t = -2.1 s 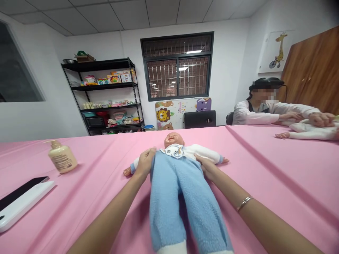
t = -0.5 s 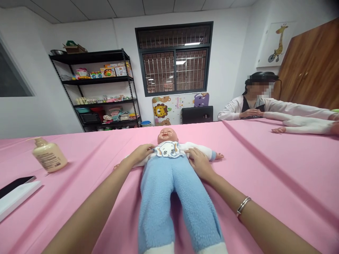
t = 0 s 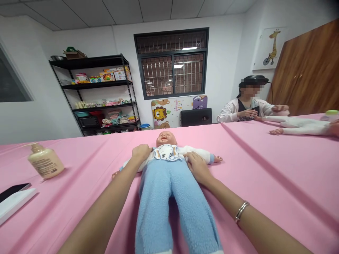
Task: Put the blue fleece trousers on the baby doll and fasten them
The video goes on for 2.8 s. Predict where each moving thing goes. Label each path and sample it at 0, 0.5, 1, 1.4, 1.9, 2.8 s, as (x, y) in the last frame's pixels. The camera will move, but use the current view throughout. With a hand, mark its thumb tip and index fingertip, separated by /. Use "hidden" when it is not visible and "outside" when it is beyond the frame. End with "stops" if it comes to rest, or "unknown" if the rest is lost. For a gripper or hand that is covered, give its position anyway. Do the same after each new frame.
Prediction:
left hand: (152, 149)/(148, 153) (153, 146)/(152, 152) (152, 150)/(151, 154) (154, 153)/(156, 158) (152, 161)/(151, 165) (147, 164)/(150, 163)
right hand: (188, 160)/(183, 158) (188, 161)/(184, 158) (188, 161)/(184, 158) (191, 159)/(189, 160) (189, 157)/(196, 165) outside

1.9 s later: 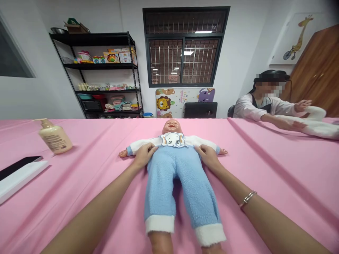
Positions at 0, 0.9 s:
right hand: (196, 146)/(201, 154) (146, 252)/(157, 236)

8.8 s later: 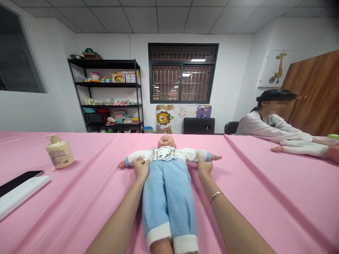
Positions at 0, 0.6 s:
left hand: (149, 160)/(141, 157) (153, 166)/(151, 161)
right hand: (200, 154)/(206, 158) (204, 161)/(216, 159)

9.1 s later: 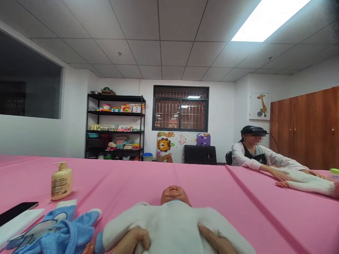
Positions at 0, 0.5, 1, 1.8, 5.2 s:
baby doll in white top: hidden (176, 227) (173, 203) (177, 200) (177, 200)

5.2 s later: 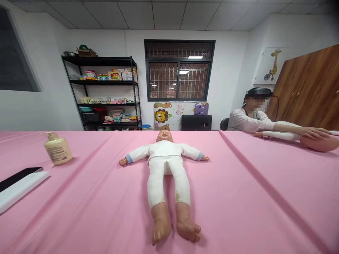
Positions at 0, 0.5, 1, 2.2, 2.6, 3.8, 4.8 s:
blue fleece trousers: hidden (157, 238) (168, 224) (166, 200) (164, 197) (158, 203) (161, 196)

